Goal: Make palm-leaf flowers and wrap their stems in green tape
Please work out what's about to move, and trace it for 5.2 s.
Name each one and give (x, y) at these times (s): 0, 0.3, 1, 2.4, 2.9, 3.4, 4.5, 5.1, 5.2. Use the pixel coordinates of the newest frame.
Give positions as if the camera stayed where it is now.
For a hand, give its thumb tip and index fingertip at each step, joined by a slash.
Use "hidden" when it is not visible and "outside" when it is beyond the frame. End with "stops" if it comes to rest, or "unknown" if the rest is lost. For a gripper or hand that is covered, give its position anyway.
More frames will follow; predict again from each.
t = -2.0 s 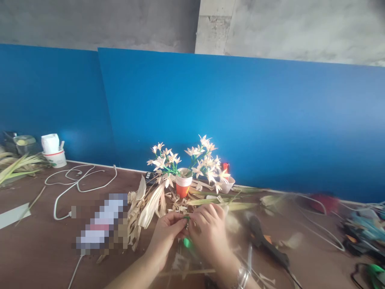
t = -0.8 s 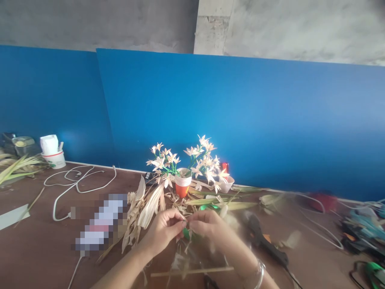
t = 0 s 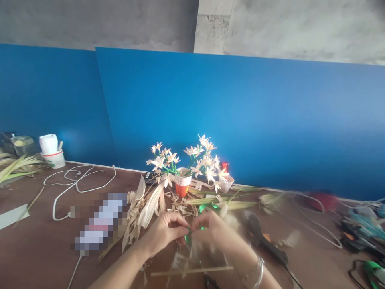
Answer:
palm-leaf flower with stem: (188, 230) (188, 231) (184, 223) (184, 218) (182, 219) (185, 229) (185, 220) (182, 226) (182, 226)
green tape strip: (188, 238) (187, 239) (185, 236) (185, 232) (185, 233) (187, 234) (186, 237) (184, 230) (184, 230)
left hand: (191, 231)/(189, 232) (192, 232)/(189, 234) (189, 222)/(185, 227) (185, 219)/(184, 220) (188, 220)/(186, 222) (190, 234)/(188, 232) (188, 221)/(190, 218) (188, 227)/(185, 231) (189, 227)/(184, 232)
right hand: (193, 236)/(192, 238) (192, 242)/(193, 242) (192, 232)/(188, 226) (192, 219)/(190, 223) (194, 223)/(189, 223) (191, 238)/(190, 238) (194, 219)/(189, 223) (187, 232)/(188, 238) (187, 233)/(189, 240)

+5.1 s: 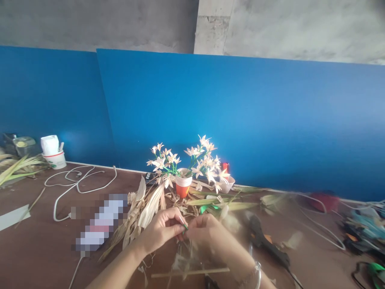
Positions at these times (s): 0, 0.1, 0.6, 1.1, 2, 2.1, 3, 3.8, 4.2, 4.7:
palm-leaf flower with stem: (183, 227) (183, 227) (184, 226) (186, 220) (185, 220) (185, 220) (185, 224) (187, 222) (186, 214) (186, 213)
green tape strip: (185, 231) (185, 231) (187, 229) (187, 216) (190, 228) (190, 228) (192, 231) (193, 230) (192, 224) (192, 222)
left hand: (189, 228)/(186, 232) (190, 229)/(185, 233) (188, 226)/(185, 229) (188, 220)/(189, 225) (187, 220)/(186, 228) (185, 220)/(185, 227) (192, 231)/(189, 235) (192, 222)/(189, 227) (191, 211)/(189, 216) (192, 213)/(186, 215)
right hand: (188, 233)/(189, 239) (188, 234)/(190, 241) (189, 229)/(187, 234) (192, 221)/(190, 227) (194, 222)/(190, 226) (192, 222)/(189, 226) (188, 218)/(187, 225) (192, 219)/(190, 224) (190, 209)/(193, 215) (189, 207)/(192, 215)

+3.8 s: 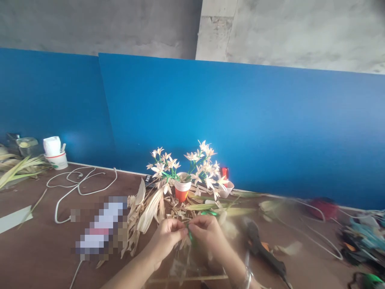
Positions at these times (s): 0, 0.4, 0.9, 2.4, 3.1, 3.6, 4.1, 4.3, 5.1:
palm-leaf flower with stem: (185, 229) (184, 220) (184, 219) (182, 225) stops
green tape strip: (190, 237) (190, 231) (189, 229) (188, 230) (191, 231) (191, 231) (191, 231) (190, 231) (190, 228)
left hand: (189, 229)/(187, 233) (189, 218)/(186, 222) (189, 219)/(184, 221) (188, 222)/(183, 222) (190, 223)/(184, 223) (189, 219)/(183, 219) (191, 221)/(185, 220) (190, 222)/(186, 221) (189, 219)/(185, 221)
right hand: (189, 225)/(187, 231) (188, 215)/(190, 222) (187, 213)/(190, 221) (189, 218)/(188, 220) (189, 217)/(188, 220) (188, 213)/(189, 219) (189, 214)/(186, 219) (187, 215)/(185, 220) (189, 213)/(185, 212)

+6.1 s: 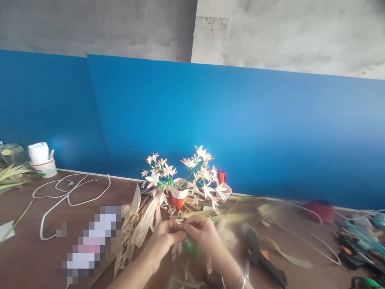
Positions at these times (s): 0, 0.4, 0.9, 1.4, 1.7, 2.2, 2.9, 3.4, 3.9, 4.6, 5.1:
left hand: (189, 233)/(186, 233) (188, 237)/(188, 238) (189, 239)/(187, 243) (188, 228)/(184, 232) (186, 224)/(184, 229) (188, 232)/(185, 231) (186, 234)/(180, 232) (183, 227)/(180, 229) (187, 234)/(185, 236) stops
right hand: (184, 226)/(183, 231) (183, 228)/(185, 232) (182, 228)/(187, 234) (184, 227)/(185, 225) (183, 227)/(183, 225) (184, 222)/(185, 227) (183, 225)/(182, 228) (186, 223)/(188, 231) (185, 225)/(189, 233) (191, 224)/(191, 230) (276, 271)/(261, 246)

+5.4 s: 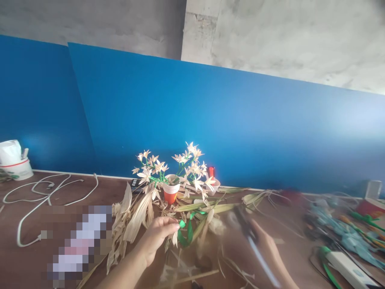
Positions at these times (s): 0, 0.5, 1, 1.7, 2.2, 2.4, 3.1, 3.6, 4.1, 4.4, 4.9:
black hot glue gun: (247, 225) (202, 236) (201, 235) (201, 236) (201, 236) (201, 236) (201, 235) (205, 218) (202, 216) (203, 214) (207, 216)
palm-leaf flower with stem: (174, 234) (175, 234) (175, 234) (176, 234) (176, 234) (176, 234) (176, 234) (174, 265) (177, 264) (177, 258) (175, 251)
green tape strip: (185, 235) (185, 236) (185, 236) (185, 237) (185, 237) (185, 237) (185, 236) (190, 229) (190, 239) (189, 238) (186, 243)
left hand: (180, 225)/(180, 226) (181, 226)/(180, 231) (179, 226)/(180, 230) (179, 226)/(180, 229) (179, 227)/(180, 230) (180, 227)/(180, 230) (180, 227)/(181, 230) (182, 260)/(184, 258) (185, 254)/(185, 251) (186, 252)/(184, 253) (183, 243)/(183, 246)
right hand: (242, 236)/(238, 227) (196, 237)/(200, 244) (195, 239)/(196, 244) (199, 243)/(199, 247) (201, 242)/(199, 246) (200, 243)/(199, 247) (201, 242)/(201, 246) (209, 231)/(206, 221) (204, 230)/(203, 218) (203, 230)/(204, 217) (205, 229)/(207, 218)

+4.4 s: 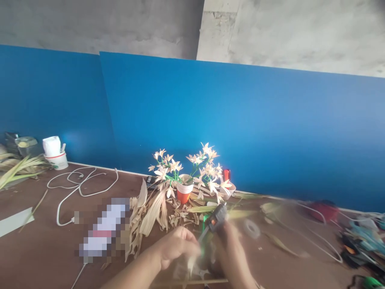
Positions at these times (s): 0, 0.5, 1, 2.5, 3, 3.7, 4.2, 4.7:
black hot glue gun: (218, 218) (222, 221) hidden (213, 245) (213, 243) (213, 245) (214, 244) (233, 246)
palm-leaf flower with stem: (191, 258) (188, 251) (186, 234) (188, 236) stops
green tape strip: (203, 241) (200, 246) (193, 241) (196, 242) (196, 242) (196, 243) (196, 243) (202, 245)
left hand: (199, 254)/(198, 255) (197, 245)/(197, 248) (191, 226)/(191, 231) (193, 229)/(192, 232) (193, 228)/(193, 232) (193, 228)/(192, 232) stops

